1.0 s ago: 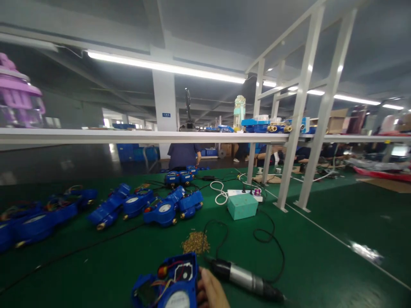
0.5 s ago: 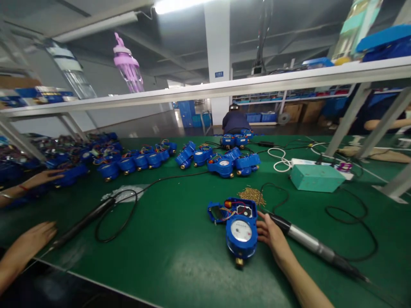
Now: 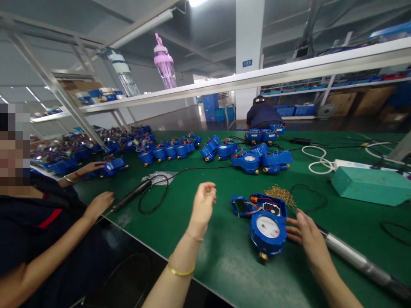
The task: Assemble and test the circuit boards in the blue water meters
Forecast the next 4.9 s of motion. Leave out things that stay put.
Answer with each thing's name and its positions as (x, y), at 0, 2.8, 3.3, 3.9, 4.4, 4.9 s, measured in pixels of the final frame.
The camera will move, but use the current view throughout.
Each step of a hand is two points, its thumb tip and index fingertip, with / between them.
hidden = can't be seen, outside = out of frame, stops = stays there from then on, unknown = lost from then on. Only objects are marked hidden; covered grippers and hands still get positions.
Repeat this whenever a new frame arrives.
blue water meter body: (268, 225) (266, 219) (263, 234) (262, 232) (263, 230) (272, 235)
LCD circuit board in blue holder: (241, 206) (271, 198) (272, 201) (274, 201) (274, 202) (276, 205)
left hand: (216, 191)/(215, 188) (261, 202)/(260, 208) (262, 203)/(260, 211) (264, 206)/(262, 212) (262, 203)/(260, 212) (265, 206)/(260, 215)
right hand: (295, 211)/(296, 209) (271, 204)/(276, 188) (273, 208)/(276, 190) (273, 208)/(278, 189) (273, 207)/(277, 190) (272, 211)/(279, 195)

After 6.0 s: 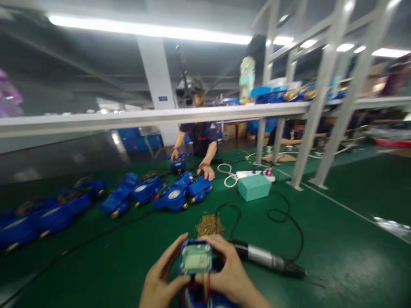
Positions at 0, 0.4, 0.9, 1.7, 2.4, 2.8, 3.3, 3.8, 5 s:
LCD circuit board in blue holder: (196, 258) (201, 270) (201, 270) (193, 279) (173, 273) (174, 272) (175, 272) (172, 277) (169, 275)
left hand: (191, 268)/(185, 237) (198, 299)/(189, 250) (196, 303)/(192, 255) outside/(181, 264) (172, 295)/(163, 265) (173, 298)/(161, 268) (170, 299)/(164, 270) (168, 302)/(165, 273) (168, 300)/(158, 270)
right hand: (193, 280)/(196, 243) (204, 292)/(203, 250) (204, 290)/(202, 248) (224, 282)/(223, 270) (195, 300)/(193, 290) (187, 297)/(190, 294) (191, 286)/(200, 298) (190, 287)/(199, 293) (186, 289)/(196, 295)

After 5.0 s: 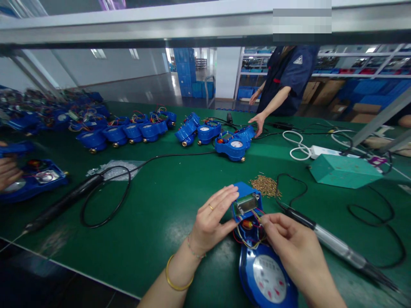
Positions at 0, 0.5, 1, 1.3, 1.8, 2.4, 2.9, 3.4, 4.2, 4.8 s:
right hand: (259, 220)/(256, 226) (257, 215)/(253, 228) (256, 217)/(251, 224) (257, 226)/(255, 226) (259, 221)/(256, 227) (257, 219)/(256, 228) (264, 217)/(265, 228) (261, 217)/(261, 225) (258, 221)/(255, 229) (256, 216)/(251, 232)

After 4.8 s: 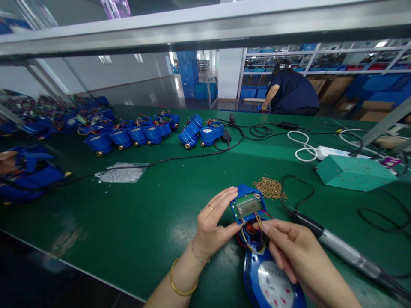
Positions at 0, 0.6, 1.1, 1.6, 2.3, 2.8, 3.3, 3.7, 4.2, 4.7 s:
LCD circuit board in blue holder: (248, 205) (250, 207) (250, 207) (249, 207) (252, 210) (252, 213) (251, 214) (247, 210) (246, 209) (257, 218)
left hand: (245, 220)/(239, 195) (247, 221)/(241, 196) (248, 222)/(242, 195) (248, 223)/(237, 194) (252, 229)/(240, 197) (253, 233)/(243, 200) (266, 234)/(253, 202) (262, 227)/(247, 201) (261, 223)/(247, 200) (274, 239)/(256, 204)
right hand: (261, 220)/(255, 237) (260, 223)/(258, 240) (263, 223)/(259, 234) (259, 223)/(265, 247) (256, 226)/(257, 242) (256, 229)/(268, 261) (255, 229)/(265, 261) (294, 259)/(298, 251) (256, 266)/(237, 254) (275, 258)/(278, 250)

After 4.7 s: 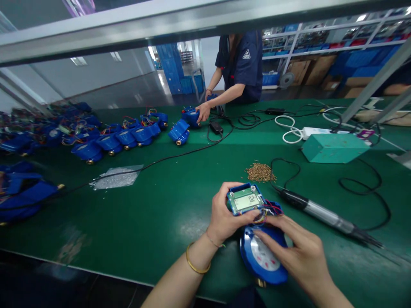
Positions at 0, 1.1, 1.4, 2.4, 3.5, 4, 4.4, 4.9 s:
blue water meter body: (262, 246) (270, 246) (270, 246) (266, 244) (266, 244) (266, 244) (272, 249) (272, 246)
LCD circuit board in blue holder: (245, 200) (263, 210) (261, 212) (258, 211) (251, 202) (252, 203) (261, 215) (264, 219)
left hand: (260, 215)/(244, 188) (280, 231)/(263, 198) (279, 231)/(263, 198) (275, 229)/(261, 197) (266, 213)/(250, 192) (269, 215)/(251, 194) (278, 237)/(265, 202) (277, 244)/(272, 204)
right hand: (262, 230)/(264, 223) (287, 245)/(269, 230) (301, 232)/(300, 224) (279, 212)/(280, 223) (261, 224)/(264, 203) (262, 215)/(263, 208) (280, 221)/(277, 226) (277, 219)/(274, 227)

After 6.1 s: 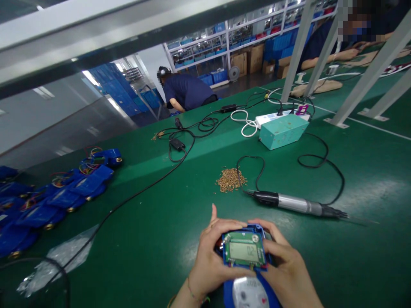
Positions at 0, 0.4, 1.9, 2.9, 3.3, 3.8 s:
blue water meter body: (249, 287) (246, 292) (252, 301) (261, 304) stops
left hand: (262, 288)/(243, 231) (258, 276)/(242, 228) (254, 284)/(243, 227) (250, 279)/(246, 231) (251, 282)/(247, 231) (254, 282)/(247, 230)
right hand: (249, 256)/(246, 260) (250, 258)/(238, 248) (265, 264)/(260, 253) (271, 266)/(267, 253) (267, 276)/(267, 254) (283, 277)/(268, 256)

